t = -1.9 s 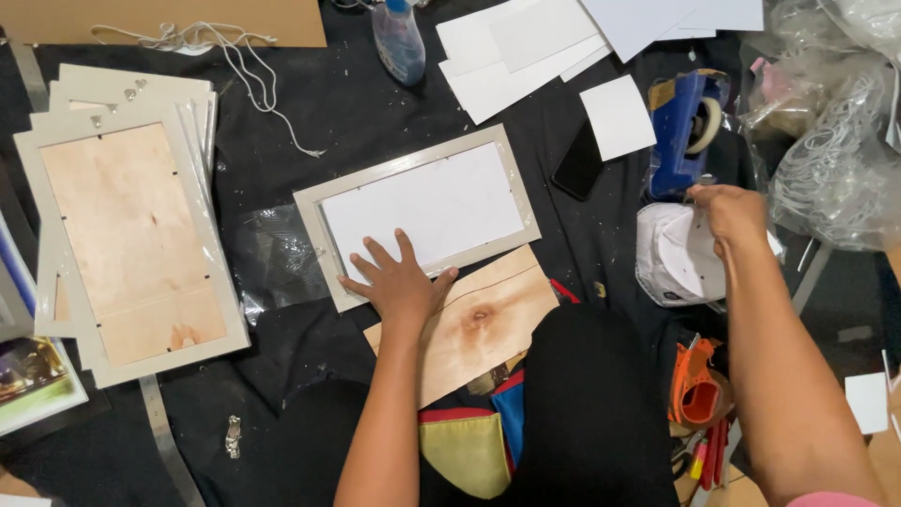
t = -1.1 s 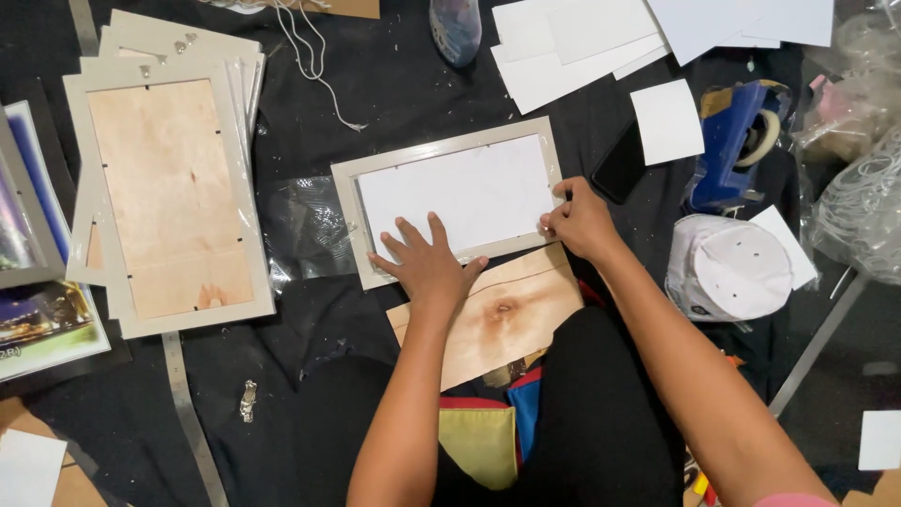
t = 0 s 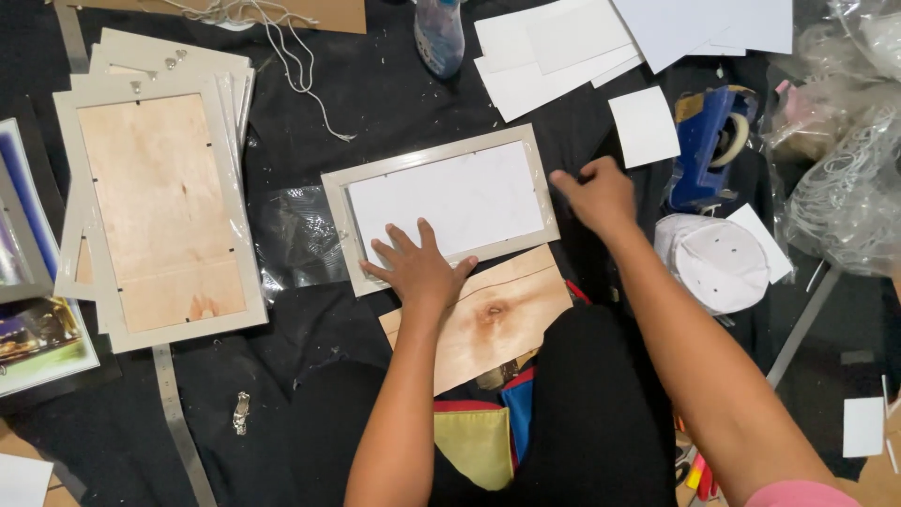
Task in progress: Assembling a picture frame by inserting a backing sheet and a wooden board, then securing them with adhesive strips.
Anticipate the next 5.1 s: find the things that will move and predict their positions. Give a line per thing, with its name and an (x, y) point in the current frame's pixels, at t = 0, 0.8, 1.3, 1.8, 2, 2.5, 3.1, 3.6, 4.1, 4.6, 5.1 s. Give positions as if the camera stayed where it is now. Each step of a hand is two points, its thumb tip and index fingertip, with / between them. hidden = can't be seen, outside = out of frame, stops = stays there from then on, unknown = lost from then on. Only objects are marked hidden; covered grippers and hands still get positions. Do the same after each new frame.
white paper strip: (762, 239) (751, 235) (793, 233) (578, 266) (527, 272) (466, 259) (377, 217) (383, 241) (378, 217) stops
left hand: (473, 262)/(419, 225) (399, 197)/(350, 183) (447, 214)/(440, 248) (498, 255)/(491, 257) (500, 267)/(499, 256) (395, 230)/(394, 212) (334, 239)/(317, 226) (319, 220)/(316, 221) (319, 218)/(315, 221) (319, 219)/(313, 222) (330, 224)/(318, 222)
right hand: (559, 182)/(589, 177) (755, 250)/(772, 238) (789, 244)/(792, 234) (587, 262)/(590, 253) (541, 266)/(542, 259) (491, 255)/(487, 238) (395, 217)/(403, 207) (404, 221)/(404, 217) (398, 218)/(403, 207) (381, 234)/(389, 218) (402, 217)/(415, 201)

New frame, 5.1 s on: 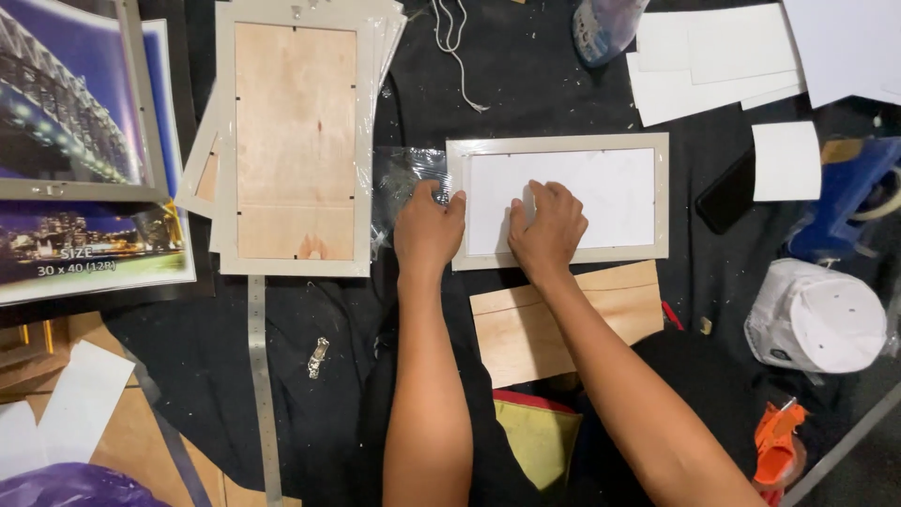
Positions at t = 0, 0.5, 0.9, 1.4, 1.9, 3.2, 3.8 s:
left hand: (456, 196)/(436, 191) (517, 240)/(491, 212) (511, 283)/(487, 224) (473, 217)/(473, 187) (469, 231)/(474, 193) (457, 227)/(477, 187) (468, 226)/(471, 182)
right hand: (515, 202)/(529, 189) (517, 213)/(535, 193) (504, 216)/(533, 194) (496, 217)/(533, 197) (711, 176)/(714, 176) (850, 265)/(846, 263) (496, 184)/(509, 170)

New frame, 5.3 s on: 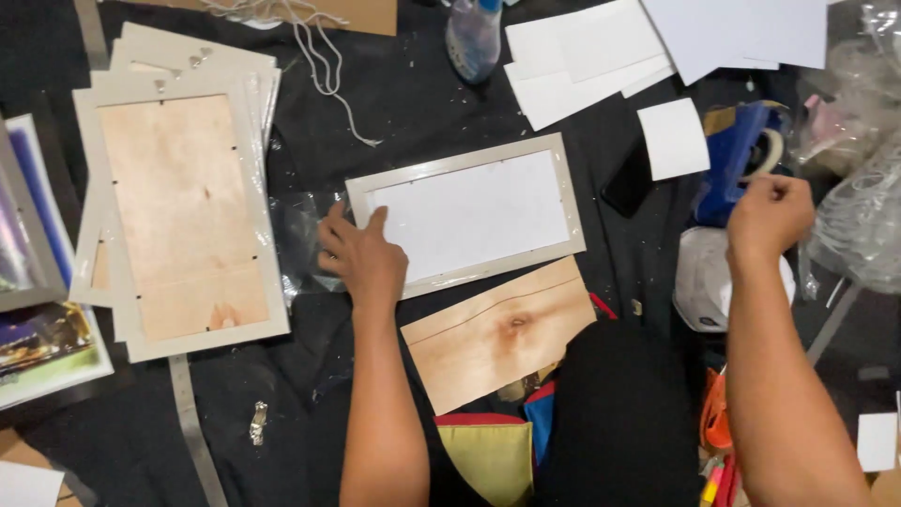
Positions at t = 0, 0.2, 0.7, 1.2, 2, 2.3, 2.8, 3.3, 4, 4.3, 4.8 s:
clear plastic sheet: (303, 239) (303, 239) (303, 239) (303, 239) (303, 239) (303, 239) (305, 225) (317, 224) (486, 212) (472, 213) (489, 223)
left hand: (370, 257)/(386, 214) (378, 228)/(371, 201) (384, 222)/(357, 201) (387, 240)/(388, 221) (385, 257)/(367, 213) (387, 258)/(353, 210) (383, 251)/(336, 218) (327, 257)/(279, 246) (473, 209)/(488, 194) (377, 205)/(363, 204) (418, 290)/(384, 293)
right hand: (758, 174)/(751, 182) (770, 192)/(767, 206) (761, 211)/(759, 218) (761, 223)/(766, 223) (416, 249)/(427, 232) (417, 248)/(431, 231) (411, 235)/(428, 244) (536, 253)/(533, 259) (577, 198)/(542, 202) (540, 212)/(560, 197) (548, 198)/(582, 193)

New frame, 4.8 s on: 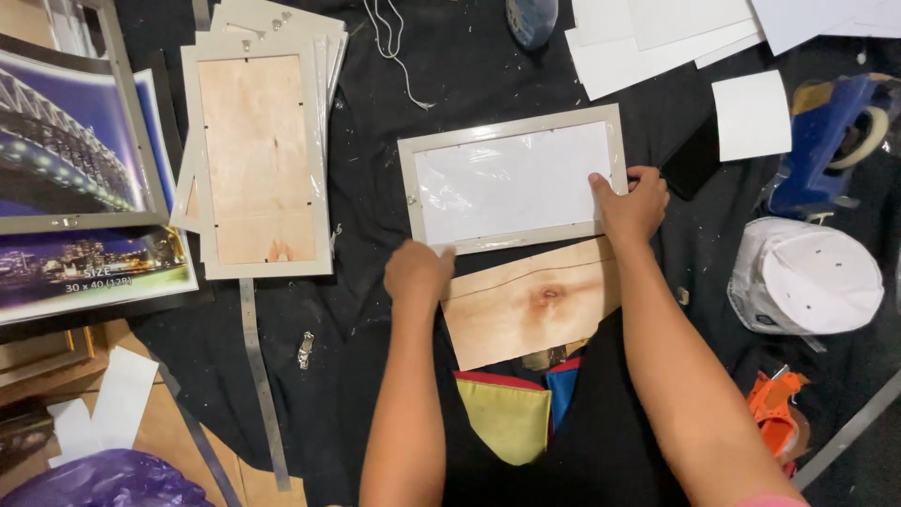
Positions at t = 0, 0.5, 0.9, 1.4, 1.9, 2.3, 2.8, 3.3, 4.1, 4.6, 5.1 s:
light gray picture frame: (514, 180) (533, 226) (533, 226) (533, 226) (530, 203) (525, 193) (524, 192) (522, 188) stops
wooden backing board: (535, 303) (545, 300) (575, 314) (543, 303) (451, 211) (476, 205) (473, 200) (477, 200) (494, 194) (519, 187) (523, 187)
left hand: (448, 252)/(417, 252) (476, 315)/(437, 297) (460, 379)/(463, 370) (406, 383)/(409, 365) (361, 231)/(347, 210) (397, 215)/(388, 204) (399, 211)/(391, 201) (405, 210)/(395, 199) (424, 204)/(395, 198) (438, 212)/(423, 200) (448, 234)/(410, 201)
right hand: (594, 174)/(633, 172) (623, 270)/(634, 251) (671, 272)/(675, 247) (680, 324)/(697, 280) (624, 173)/(652, 170) (611, 187)/(637, 179) (608, 181)/(635, 179) (606, 181)/(632, 178) (600, 184)/(637, 175) (606, 187)/(635, 175) (608, 185)/(635, 173)

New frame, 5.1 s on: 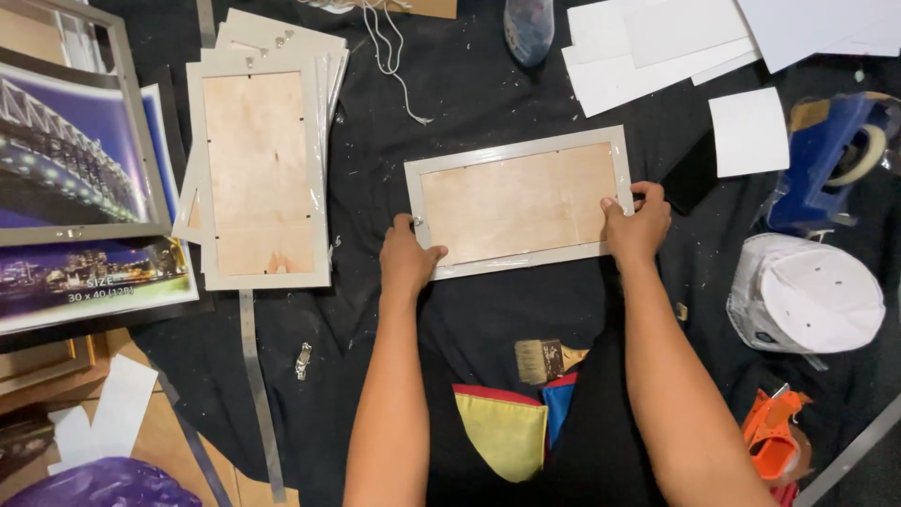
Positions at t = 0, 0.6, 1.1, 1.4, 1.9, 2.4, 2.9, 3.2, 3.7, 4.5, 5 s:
left hand: (446, 251)/(409, 217) (455, 266)/(432, 208) (443, 240)/(444, 225) (444, 259)/(443, 229) (444, 257)/(443, 231) (461, 258)/(452, 205) (436, 259)/(410, 247) (439, 252)/(410, 237) (446, 252)/(424, 232) (477, 264)/(440, 243) (486, 262)/(453, 239)
right hand: (607, 202)/(634, 191) (606, 202)/(634, 193) (469, 266)/(461, 278) (479, 262)/(466, 279) (478, 263)/(465, 280) (602, 231)/(600, 229) (605, 232)/(621, 218) (600, 233)/(620, 218) (631, 225)/(631, 202) (607, 234)/(604, 209) (583, 238)/(592, 235)

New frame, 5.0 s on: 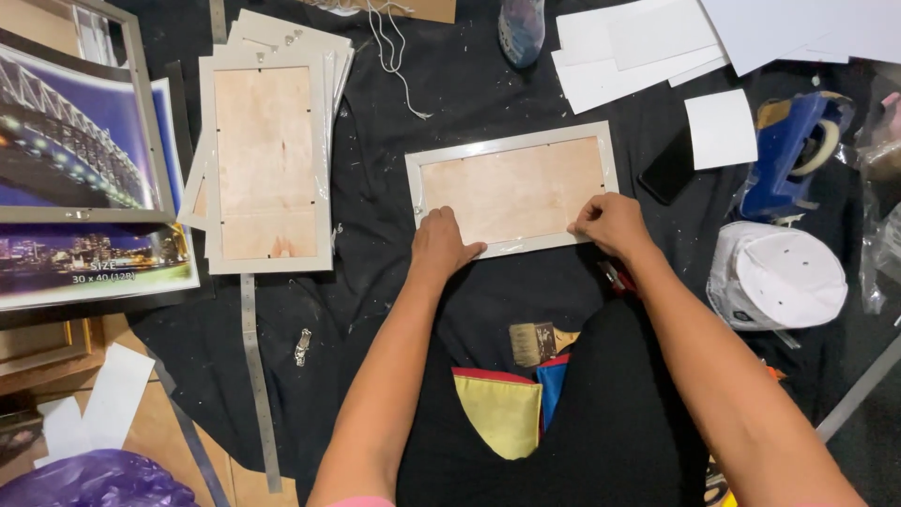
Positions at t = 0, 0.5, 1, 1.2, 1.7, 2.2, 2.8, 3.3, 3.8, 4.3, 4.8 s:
left hand: (483, 247)/(451, 226) (470, 236)/(454, 227) (481, 218)/(457, 154) (484, 211)/(461, 161) (481, 229)/(436, 192) (429, 247)/(415, 238) (424, 221)/(404, 233) (498, 266)/(459, 229) outside outside outside
right hand: (573, 226)/(581, 224) (565, 186)/(566, 165) (567, 191)/(549, 156) (563, 193)/(554, 151) (584, 243)/(597, 219) (608, 221)/(627, 206) (613, 216)/(629, 207) (584, 235)/(610, 216) (573, 268)/(596, 239) (578, 294)/(587, 268) (583, 307)/(591, 289)

